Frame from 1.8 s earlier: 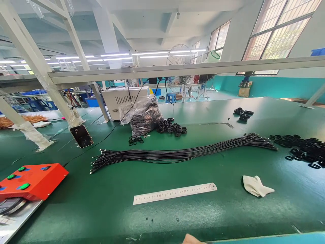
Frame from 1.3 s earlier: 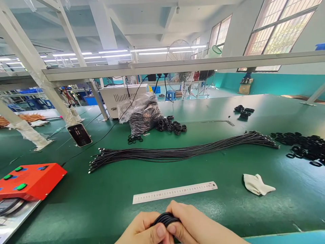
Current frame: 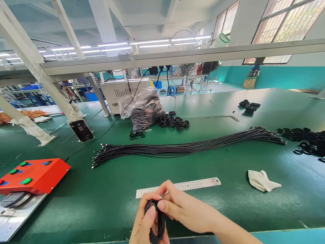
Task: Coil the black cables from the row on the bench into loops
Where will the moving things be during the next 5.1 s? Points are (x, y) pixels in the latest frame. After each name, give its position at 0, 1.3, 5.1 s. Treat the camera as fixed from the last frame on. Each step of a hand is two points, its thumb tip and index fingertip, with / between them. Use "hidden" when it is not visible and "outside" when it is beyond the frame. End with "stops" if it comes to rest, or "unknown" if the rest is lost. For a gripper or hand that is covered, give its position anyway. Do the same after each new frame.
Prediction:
left hand: (154, 201)/(160, 197) (162, 209)/(162, 202) unknown
right hand: (159, 199)/(163, 203) (173, 211)/(173, 219) (161, 132)/(161, 132)

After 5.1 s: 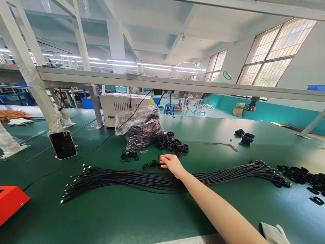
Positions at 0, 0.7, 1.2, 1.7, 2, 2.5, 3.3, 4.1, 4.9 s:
black cable: hidden hidden outside outside outside outside outside outside (166, 233)
small black band: hidden (164, 168) outside outside outside outside hidden hidden hidden
right hand: (160, 156)/(159, 156) (162, 168)/(167, 170) outside outside outside outside outside outside (175, 216)/(164, 205)

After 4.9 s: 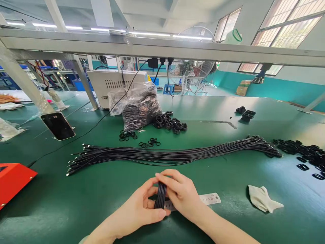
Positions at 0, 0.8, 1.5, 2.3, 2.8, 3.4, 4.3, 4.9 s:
black cable: (160, 195) (158, 191) (159, 189) (159, 193) (156, 196) (155, 185) (156, 190) (153, 193)
white cloth: (264, 199) (264, 199) (213, 190) (170, 201) (236, 181) stops
left hand: (166, 210)/(165, 178) (167, 201)/(162, 176) (168, 196)/(161, 177) (165, 204)/(162, 180) (153, 207)/(164, 175) (165, 199)/(160, 167) (165, 202)/(161, 179) (155, 204)/(159, 173)
right hand: (169, 183)/(158, 175) (165, 176)/(164, 187) (216, 186)/(209, 180) (182, 203)/(165, 204) (212, 181)/(203, 172) (160, 178)/(164, 186) (162, 185)/(168, 191) (164, 181)/(167, 190)

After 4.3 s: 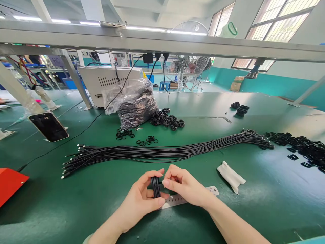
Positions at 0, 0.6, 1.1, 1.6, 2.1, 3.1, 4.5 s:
left hand: (166, 198)/(161, 176) (155, 201)/(158, 170) (161, 195)/(160, 166) (165, 195)/(159, 171) (164, 197)/(159, 175) (164, 195)/(160, 169) (164, 194)/(163, 181)
right hand: (161, 182)/(168, 188) (164, 178)/(167, 186) (164, 176)/(166, 181) (160, 181)/(160, 183) (161, 183)/(168, 191) (163, 173)/(163, 176) (165, 181)/(157, 179)

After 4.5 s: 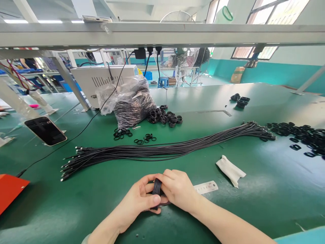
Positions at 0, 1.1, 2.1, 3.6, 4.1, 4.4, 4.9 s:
black cable: (157, 191) (155, 181) (157, 196) (151, 193) (157, 184) (156, 183) (153, 179)
left hand: (161, 193)/(160, 180) (147, 173)/(151, 181) (162, 203)/(158, 184) (149, 199)/(152, 173) (156, 196)/(157, 166) (161, 195)/(158, 168) (160, 189)/(154, 166)
right hand: (163, 179)/(155, 178) (164, 170)/(164, 179) (155, 183)/(163, 188) (160, 179)/(164, 185) (160, 177)/(166, 183) (155, 182)/(164, 187) (157, 177)/(160, 181)

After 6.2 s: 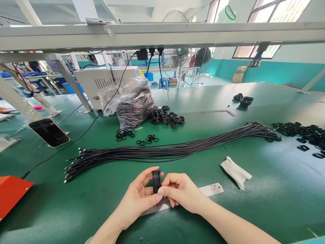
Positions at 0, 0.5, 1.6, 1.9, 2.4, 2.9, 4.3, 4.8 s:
black cable: (156, 182) (157, 182) (155, 183) (155, 183) (166, 134) hidden hidden hidden
black cable: hidden hidden hidden hidden hidden (158, 162) (202, 136) (203, 135)
left hand: (162, 194)/(158, 167) (165, 193)/(160, 169) (162, 191)/(151, 169) (161, 189)/(152, 171) (138, 165)/(140, 161) (133, 165)/(139, 172) (166, 215)/(186, 196) (172, 224)/(191, 204)
right hand: (159, 186)/(167, 190) (162, 178)/(165, 177) (160, 181)/(158, 168) (160, 180)/(157, 173) (168, 126)/(169, 127) (155, 161)/(158, 156) (166, 158)/(152, 152) (170, 167)/(159, 167)

